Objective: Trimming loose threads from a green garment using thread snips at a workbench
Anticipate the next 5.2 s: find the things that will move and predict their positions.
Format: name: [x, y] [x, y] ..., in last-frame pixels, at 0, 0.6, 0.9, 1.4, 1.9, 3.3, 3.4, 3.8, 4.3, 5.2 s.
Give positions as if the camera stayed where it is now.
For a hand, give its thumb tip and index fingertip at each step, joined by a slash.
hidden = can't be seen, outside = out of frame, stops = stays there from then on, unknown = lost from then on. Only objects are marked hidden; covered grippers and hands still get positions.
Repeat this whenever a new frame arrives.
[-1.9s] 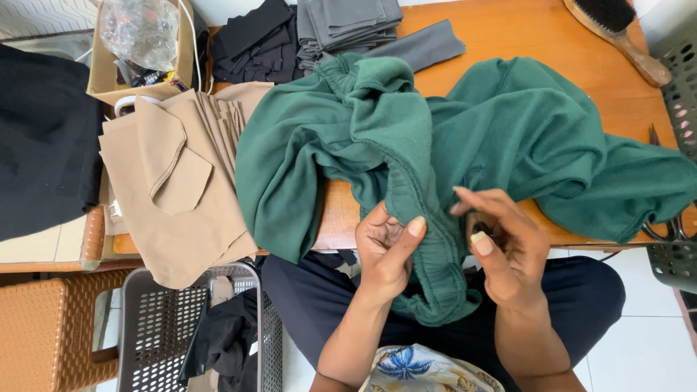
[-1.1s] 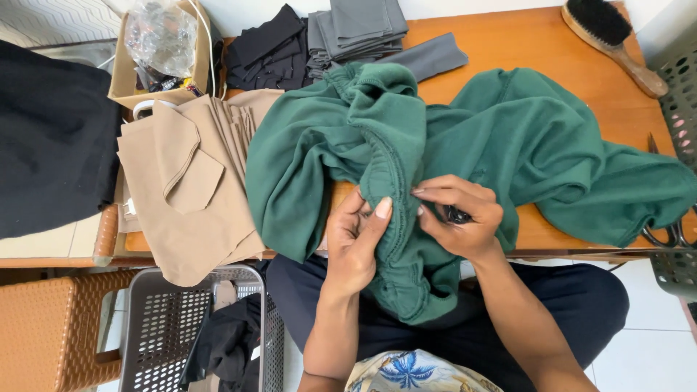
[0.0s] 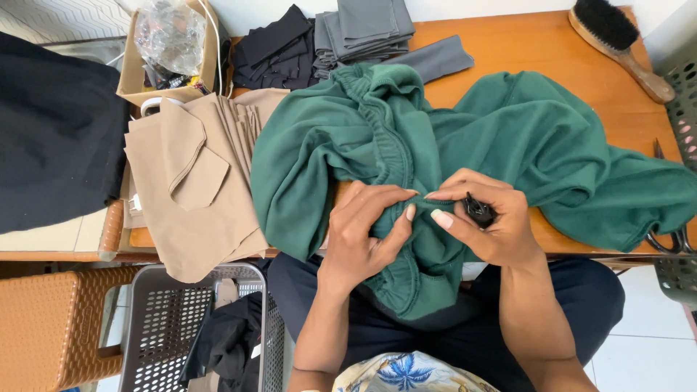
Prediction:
green sweatpants: [438, 163] [442, 163] [439, 170] [440, 171] [439, 167] [450, 167] [454, 164] [455, 174] [451, 171] [439, 168]
black thread snips: [478, 210] [473, 203] [457, 179] [449, 178] [429, 171] [476, 207] [468, 212] [508, 127] [565, 110] [452, 138]
left hand: [414, 210]/[418, 194] [412, 207]/[414, 204] [397, 205]/[399, 199] [367, 194]/[367, 189] [366, 200]/[370, 196] [385, 181]/[363, 139] [414, 191]/[404, 155] [383, 177]/[395, 179] [382, 141]/[379, 111] [326, 132]/[320, 157]
right hand: [435, 212]/[432, 201] [429, 214]/[430, 198] [422, 190]/[423, 169] [417, 175]/[417, 164] [394, 176]/[393, 165] [444, 173]/[451, 172] [434, 186]/[441, 180] [479, 148]/[462, 131] [543, 87]/[532, 86] [428, 141]/[434, 134]

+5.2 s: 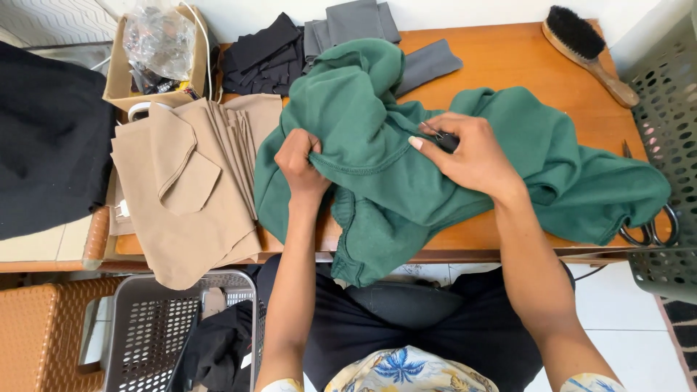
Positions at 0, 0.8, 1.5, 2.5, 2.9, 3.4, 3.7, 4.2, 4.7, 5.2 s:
green sweatpants: [430, 169] [437, 179] [446, 189] [448, 190] [449, 185] [446, 183] [448, 185] [453, 182] stops
black thread snips: [442, 139] [550, 123] [539, 154] [504, 195] [512, 208] [505, 200] [501, 199] [503, 196] [504, 208] [509, 213]
left hand: [320, 135]/[314, 160] [324, 153]/[320, 160] [334, 163]/[343, 149] [428, 178]/[429, 173] [408, 167]/[420, 172] [448, 197]/[453, 176] [443, 195]/[444, 193] [441, 193]/[446, 192] [434, 183]/[439, 187] [444, 190]/[439, 202]
right hand: [420, 143]/[424, 136] [514, 107]/[508, 129] [508, 135]/[509, 144] [459, 213]/[477, 197] [473, 180]/[482, 186] [464, 184]/[470, 184] [461, 181]/[469, 186] [453, 185]/[456, 178] [460, 179]/[465, 182] [521, 222]/[497, 184]

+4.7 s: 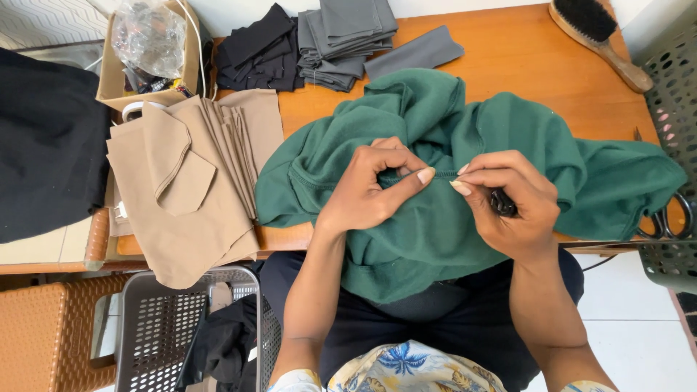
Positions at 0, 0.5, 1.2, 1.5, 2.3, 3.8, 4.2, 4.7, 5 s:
black thread snips: [502, 203] [507, 208] [488, 216] [486, 216] [490, 215] [485, 207] [486, 209] [493, 218] [500, 221]
left hand: [429, 178]/[434, 182] [438, 186]/[433, 198] [444, 199]/[451, 200] [446, 201]/[456, 201] [446, 200]/[453, 201] [446, 197]/[453, 198] [445, 197]/[452, 198] [445, 201]/[448, 200] [445, 204]/[447, 192]
right hand: [455, 173]/[461, 176] [520, 217]/[495, 178] [473, 203]/[471, 190] [471, 205]/[469, 195] [477, 202]/[473, 195] [470, 197]/[470, 183] [470, 202]/[470, 186] [451, 204]/[465, 186] [463, 191]/[470, 197]

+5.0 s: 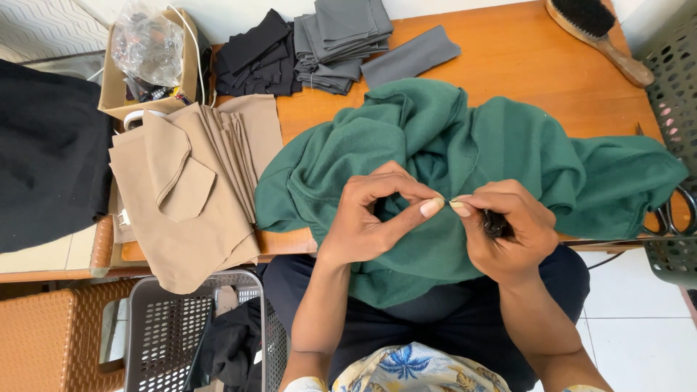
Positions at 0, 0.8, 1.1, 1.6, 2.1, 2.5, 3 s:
black thread snips: [494, 223] [508, 206] [501, 221] [501, 222] [498, 221] [498, 222] [497, 238]
right hand: [457, 193]/[464, 200] [517, 211]/[484, 178] [468, 221]/[469, 204] [469, 217]/[469, 205] [468, 216]/[466, 207] [472, 219]/[469, 208] [457, 221]/[467, 213]

